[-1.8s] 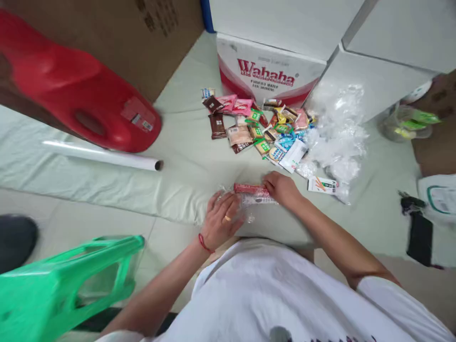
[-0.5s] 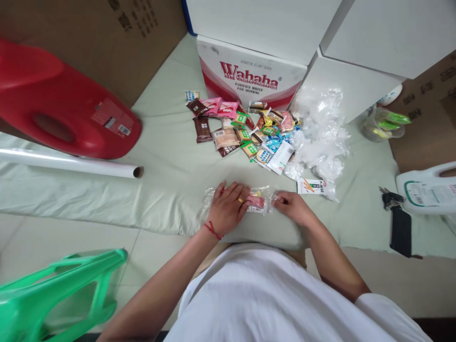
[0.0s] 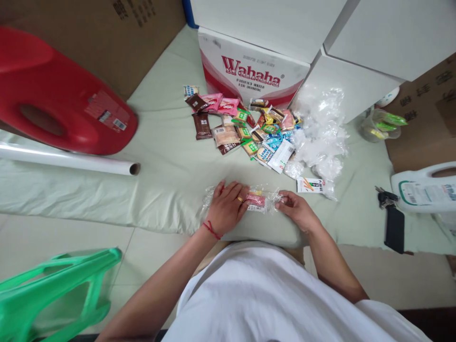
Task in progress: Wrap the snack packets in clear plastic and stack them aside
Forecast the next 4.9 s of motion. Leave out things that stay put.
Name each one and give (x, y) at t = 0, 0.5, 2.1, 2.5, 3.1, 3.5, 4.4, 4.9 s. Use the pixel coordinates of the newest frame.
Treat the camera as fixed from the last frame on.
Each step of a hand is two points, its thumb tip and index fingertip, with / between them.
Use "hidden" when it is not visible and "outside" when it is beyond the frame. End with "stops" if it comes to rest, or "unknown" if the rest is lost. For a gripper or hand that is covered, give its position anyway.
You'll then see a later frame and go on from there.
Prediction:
red and gold snack packet bundle: (254, 199) (254, 199) (255, 201) (257, 204) (237, 199) stops
clear plastic sheet: (242, 199) (244, 199) (245, 201) (243, 202) (227, 201) stops
left hand: (248, 201)/(251, 188) (248, 201)/(250, 189) (247, 203)/(256, 189) (251, 207)/(259, 197) (199, 187)/(204, 180) (213, 202)/(217, 197) (206, 198)/(199, 200) (216, 200)/(206, 195)
right hand: (274, 204)/(276, 197) (292, 195)/(289, 203) (281, 191)/(279, 189) (272, 195)/(276, 199) (245, 206)/(244, 192) stops

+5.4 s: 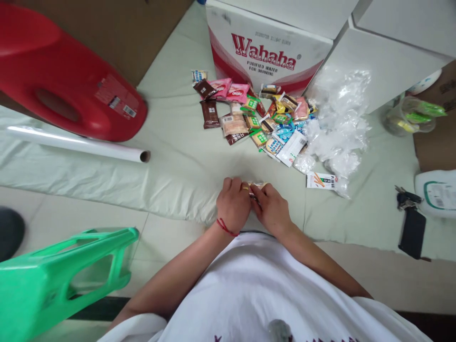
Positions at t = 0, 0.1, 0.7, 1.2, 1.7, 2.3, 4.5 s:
red and gold snack packet bundle: (252, 188) (251, 188) (248, 190) (247, 186) (255, 181) (264, 159) (436, 120)
clear plastic sheet: (249, 190) (249, 189) (246, 192) (246, 188) (254, 182) (264, 159) (434, 119)
left hand: (247, 187)/(248, 192) (248, 191)/(250, 189) (253, 210)/(261, 191) (252, 206)/(263, 190) (252, 197)/(263, 188) (262, 163)/(266, 147) (234, 195)/(236, 197)
right hand: (252, 198)/(250, 186) (253, 198)/(250, 186) (273, 209)/(263, 190) (257, 215)/(257, 186) (258, 233)/(251, 215) (299, 190)/(290, 179) (449, 117)/(439, 118)

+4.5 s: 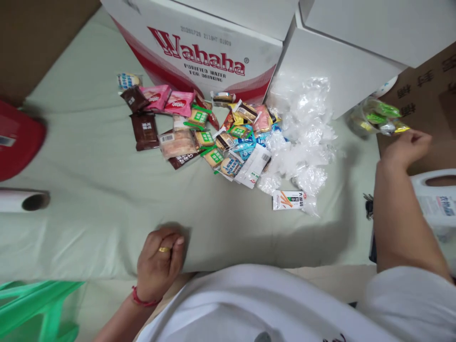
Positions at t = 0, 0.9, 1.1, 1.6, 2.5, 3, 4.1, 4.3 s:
clear plastic sheet: (311, 205) (310, 216) (253, 229) (233, 225) (235, 233) (244, 255) (234, 222) (241, 221)
left hand: (180, 239)/(183, 241) (204, 250)/(209, 247) (248, 253)/(242, 243) (220, 235)/(215, 232) (203, 229)/(204, 230) (223, 233)/(222, 237) (171, 218)/(170, 218) (197, 234)/(185, 213)
right hand: (409, 127)/(400, 128) (310, 223)/(316, 225) (254, 242)/(259, 242) (254, 240)/(256, 231) (264, 229)/(267, 230) (251, 232)/(253, 233) (278, 206)/(276, 208) (284, 208)/(282, 207)

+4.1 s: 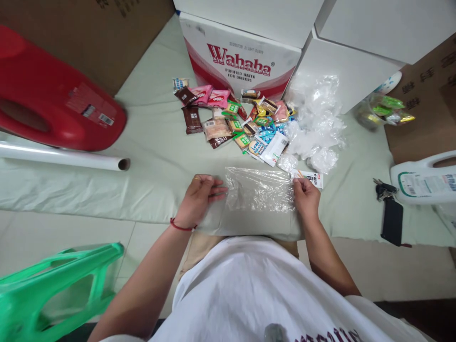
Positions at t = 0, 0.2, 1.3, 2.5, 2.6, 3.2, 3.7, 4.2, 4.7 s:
clear plastic sheet: (259, 190) (264, 191) (269, 194) (268, 197) (266, 199) (243, 209) (238, 203) (234, 192) (234, 191)
left hand: (217, 177)/(213, 181) (235, 191)/(222, 180) (239, 202)/(237, 210) (246, 205)/(243, 211) (247, 208)/(242, 215) (188, 211)/(184, 211) (225, 213)/(241, 206) (182, 216)/(190, 227) (217, 205)/(221, 177)
right hand: (295, 180)/(293, 184) (300, 182)/(298, 184) (250, 209)/(244, 210) (248, 208)/(248, 205) (253, 201)/(254, 202) (281, 175)/(286, 179) (264, 168)/(267, 172) (272, 156)/(273, 157) (242, 195)/(226, 174)

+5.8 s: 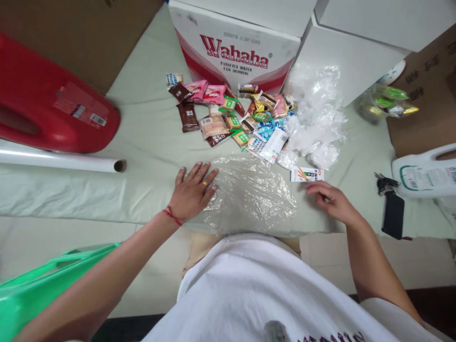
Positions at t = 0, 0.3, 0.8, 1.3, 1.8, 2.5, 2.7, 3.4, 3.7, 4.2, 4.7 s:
clear plastic sheet: (249, 195) (247, 195) (246, 195) (242, 195) (243, 197) (242, 192) (240, 194) (236, 197) (236, 192) (235, 202) (241, 201)
white snack packet: (307, 175) (304, 175) (280, 138) (275, 133) (275, 141) (277, 145) (260, 165) (227, 184) (233, 183) stops
white snack packet: (274, 145) (274, 145) (274, 145) (269, 155) (276, 159) (265, 150) (242, 168) hidden hidden hidden hidden
left hand: (214, 186)/(218, 171) (211, 189)/(217, 173) (211, 189)/(217, 174) (208, 184)/(215, 170) (208, 183)/(215, 168) (209, 184)/(214, 165) (209, 184)/(214, 166) (208, 185)/(213, 167) (199, 164)/(191, 145) (193, 193)/(207, 188) (199, 219)/(221, 204)
right hand: (311, 197)/(302, 194) (307, 185)/(308, 176) (275, 139)/(283, 149) (269, 142)/(282, 143) (275, 158)/(283, 149) (283, 160)/(287, 147) (271, 175)/(263, 155) (235, 194)/(231, 177) (242, 159)/(231, 139) (260, 175)/(262, 179) (268, 232)/(261, 218)

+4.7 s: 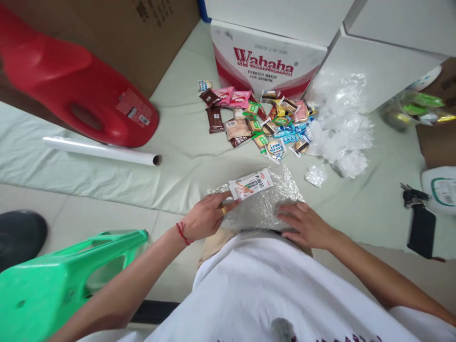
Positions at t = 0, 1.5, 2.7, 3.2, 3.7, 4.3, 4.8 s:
clear plastic sheet: (258, 199) (246, 187) (250, 184) (240, 190) (239, 190) (249, 179) (241, 174)
white snack packet: (251, 184) (250, 186) (253, 184) (249, 186) (247, 186) (249, 178) (243, 175)
left hand: (219, 213)/(240, 201) (220, 197)/(231, 183) (230, 197)/(250, 189) (216, 191)/(215, 175) (225, 198)/(220, 203) (250, 202)/(251, 181) (253, 197)/(254, 175)
right hand: (283, 232)/(276, 218) (254, 166)/(252, 163) (267, 163)/(275, 166) (243, 197)/(245, 183) (251, 200)/(241, 187) (257, 210)/(250, 180) (252, 188)/(242, 174)

